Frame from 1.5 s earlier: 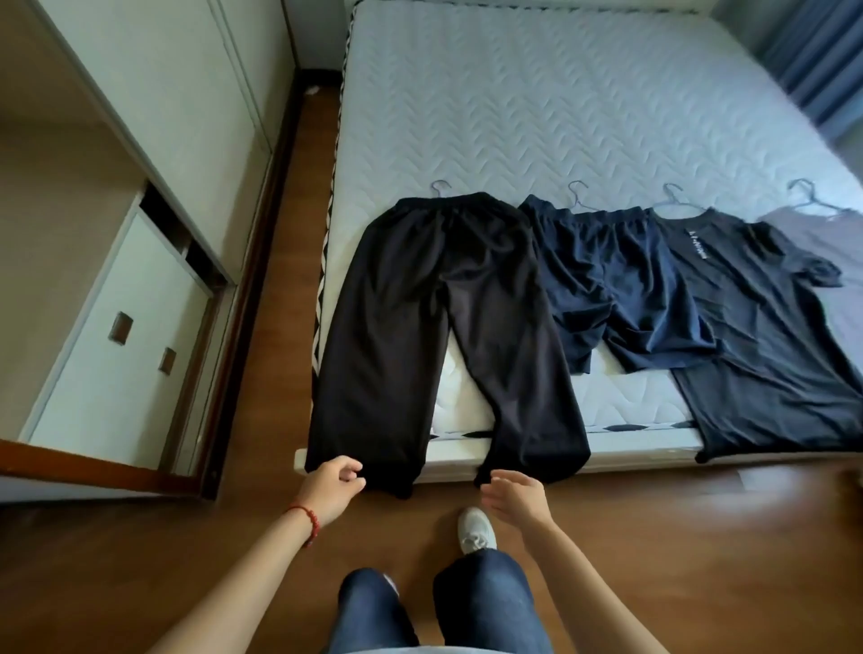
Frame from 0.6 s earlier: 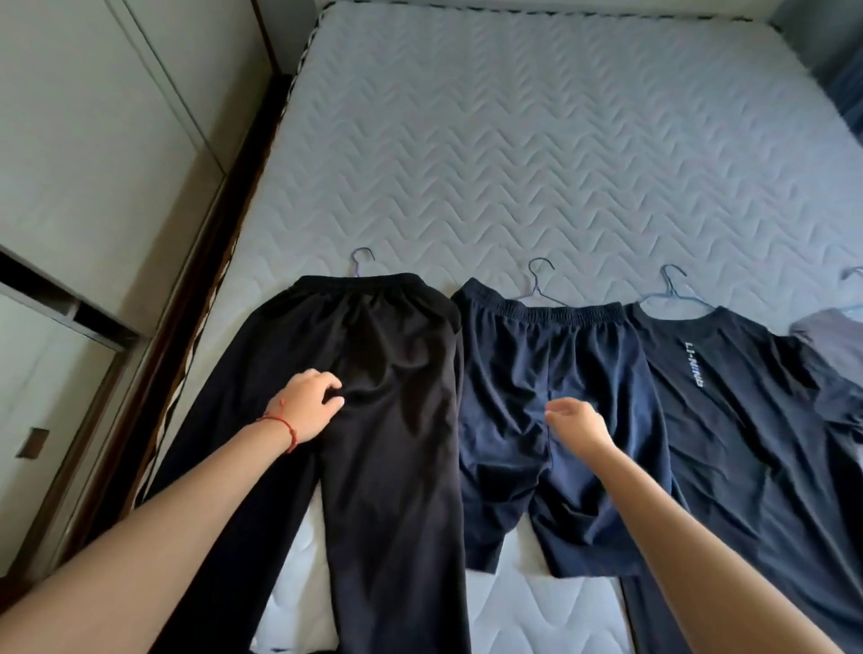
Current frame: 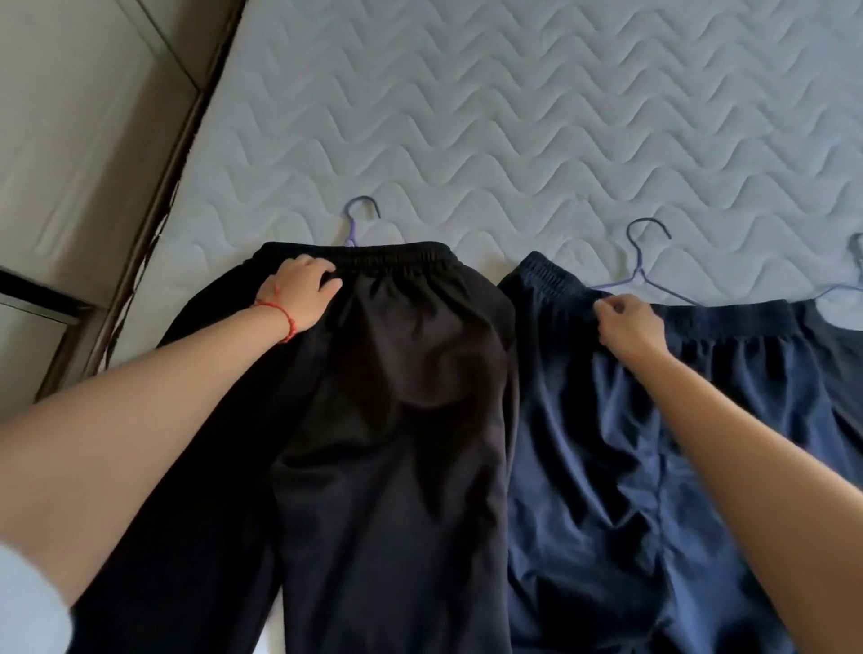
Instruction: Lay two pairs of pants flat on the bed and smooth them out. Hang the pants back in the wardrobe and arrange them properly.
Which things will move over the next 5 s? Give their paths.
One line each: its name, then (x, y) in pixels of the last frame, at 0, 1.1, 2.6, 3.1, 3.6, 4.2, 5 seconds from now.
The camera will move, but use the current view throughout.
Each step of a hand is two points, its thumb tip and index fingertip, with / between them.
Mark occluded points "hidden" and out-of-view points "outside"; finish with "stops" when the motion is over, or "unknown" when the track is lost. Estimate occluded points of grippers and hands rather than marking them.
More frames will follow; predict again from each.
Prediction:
left hand: (338, 278)/(329, 267) (317, 247)/(313, 257) unknown
right hand: (597, 300)/(596, 309) (609, 301)/(642, 302) unknown

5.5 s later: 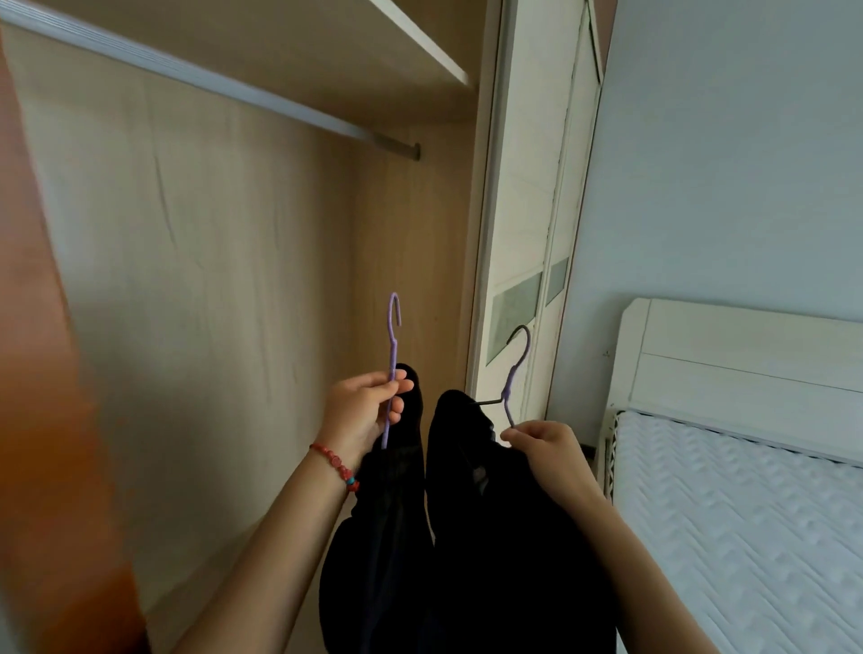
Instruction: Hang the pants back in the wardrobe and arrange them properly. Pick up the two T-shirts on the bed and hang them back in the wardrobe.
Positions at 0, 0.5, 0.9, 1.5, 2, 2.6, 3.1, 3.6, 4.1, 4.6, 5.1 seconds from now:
black long pants on purple hanger: (378, 546) (378, 404) (354, 337) (331, 277) (327, 263) (313, 281) (354, 309) (339, 333) (350, 385) (350, 385) hidden
navy shorts on purple hanger: (512, 560) (471, 400) (430, 333) (402, 278) (377, 263) (368, 278) (417, 295) (403, 324) (403, 365) (403, 365) hidden
left hand: (395, 386)/(407, 377) (396, 291)/(405, 283) (378, 233)/(384, 226) (374, 167)/(383, 169) (355, 148)/(361, 150) (345, 170)/(351, 171) (359, 208)/(353, 201) (390, 383)/(377, 384) (402, 570)/(391, 571) outside outside
right hand: (505, 427)/(494, 442) (472, 310)/(475, 328) (430, 250)/(436, 260) (415, 183)/(418, 180) (390, 172)/(385, 177) (376, 188)/(377, 201) (421, 225)/(418, 220) (444, 395)/(444, 396) (459, 514)/(453, 515) (407, 603)/(410, 607) outside

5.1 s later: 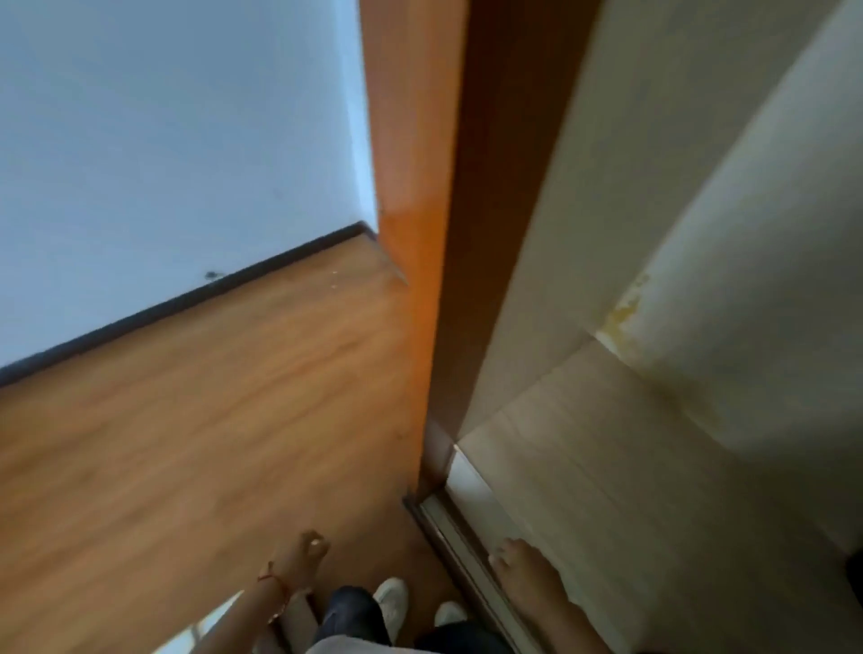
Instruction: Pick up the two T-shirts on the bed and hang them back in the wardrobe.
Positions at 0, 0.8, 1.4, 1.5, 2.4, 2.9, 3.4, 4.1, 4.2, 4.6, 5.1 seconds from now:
left hand: (332, 523)/(313, 538) (174, 602)/(184, 611) (84, 461)/(95, 463) (62, 469)/(75, 470) outside outside outside unknown
right hand: (492, 550)/(493, 570) (312, 452)/(320, 451) (223, 341)/(232, 349) (190, 332)/(200, 340) outside outside outside unknown

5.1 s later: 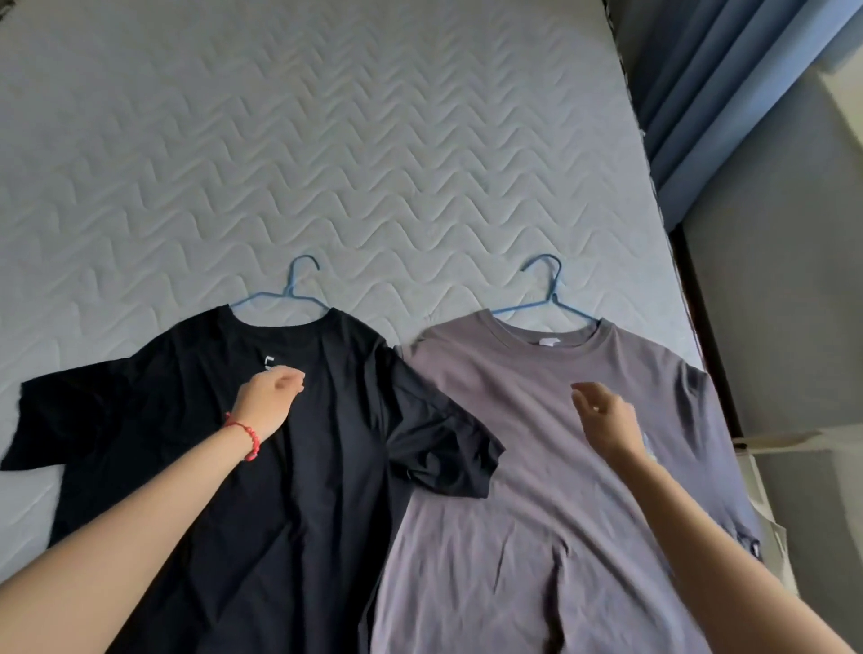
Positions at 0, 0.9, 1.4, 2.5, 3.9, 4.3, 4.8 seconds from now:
black T-shirt on blue hanger: (256, 499) (305, 449) (284, 456) outside hidden hidden hidden
gray-purple T-shirt on blue hanger: (553, 506) (542, 427) (552, 436) hidden hidden hidden hidden
left hand: (298, 380)/(308, 380) (274, 306)/(274, 298) (262, 295)/(260, 298) unknown
right hand: (576, 395)/(573, 389) (571, 330)/(577, 313) (576, 328)/(581, 331) unknown

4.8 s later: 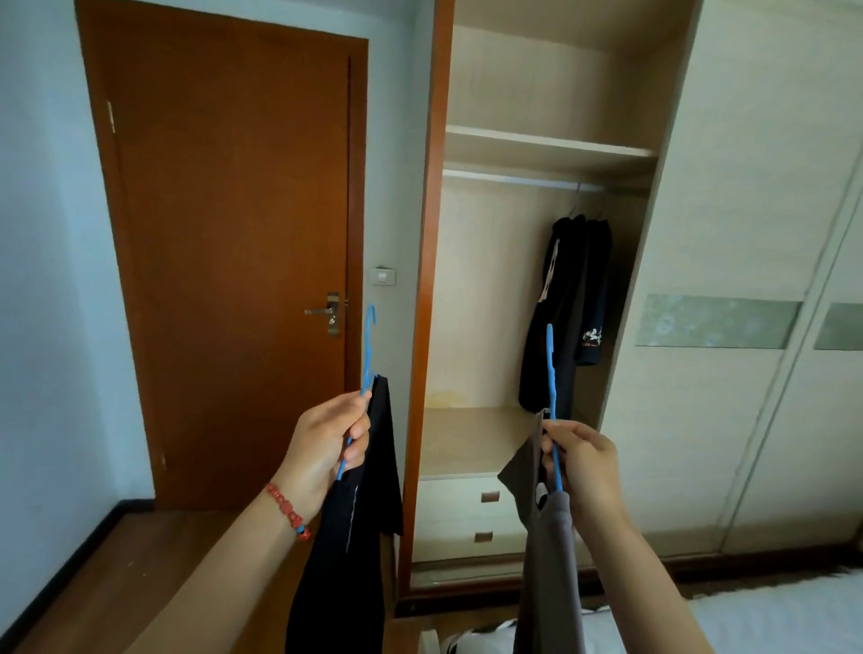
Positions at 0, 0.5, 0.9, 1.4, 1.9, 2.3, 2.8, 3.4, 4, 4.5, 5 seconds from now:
black long pants on purple hanger: (556, 317) (556, 317) (556, 317) (556, 317) (556, 317) (556, 317) (556, 317) (556, 317) (556, 317) (556, 317) (567, 276)
black T-shirt on blue hanger: (348, 560) (404, 407) (459, 363) (484, 337) (485, 323) (484, 315) (489, 283) (494, 249) (475, 244) (460, 248) (473, 242)
gray-purple T-shirt on blue hanger: (546, 573) (488, 416) (514, 370) (522, 339) (521, 318) (517, 310) (527, 284) (531, 258) (520, 253) (504, 258) (514, 256)
left hand: (365, 396)/(380, 392) (425, 329)/(435, 332) (465, 301)/(472, 306) (494, 279)/(495, 285) (498, 276)/(498, 277) (494, 266)/(494, 268) (494, 241)/(497, 243) (492, 196)/(496, 196) (469, 194)/(472, 197) (458, 199)/(461, 203) (513, 191)/(510, 196)
right hand: (548, 421)/(538, 431) (514, 344)/(505, 352) (532, 315)/(522, 322) (541, 295)/(533, 298) (535, 280)/(528, 280) (529, 271)/(523, 271) (527, 241)/(524, 242) (528, 201)/(525, 201) (519, 200)/(518, 202) (504, 208)/(503, 211) (560, 202)/(557, 206)

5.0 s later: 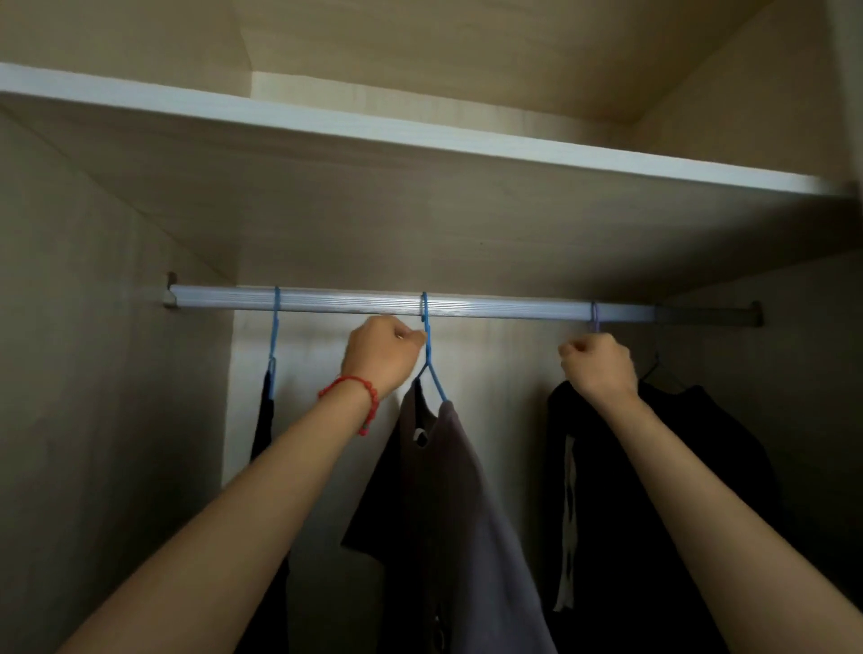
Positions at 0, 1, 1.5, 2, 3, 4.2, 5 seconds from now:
black long pants on purple hanger: (620, 533) (591, 534) (586, 541) (633, 539) stops
navy shorts on purple hanger: (728, 485) (728, 485) (728, 485) (743, 530) (833, 541) stops
gray-purple T-shirt on blue hanger: (452, 546) (452, 545) (440, 540) (436, 539) (452, 537) (432, 547) (485, 605)
left hand: (420, 326)/(417, 340) (441, 386)/(449, 394) (439, 382)/(449, 391) (437, 376)/(443, 387) (444, 385)/(454, 393) (437, 379)/(439, 391) (486, 428)/(487, 421)
right hand: (567, 347)/(560, 358) (562, 409)/(580, 413) (575, 413)/(593, 423) (690, 394)/(695, 393) (606, 358)/(617, 383) (652, 365)/(645, 371) outside

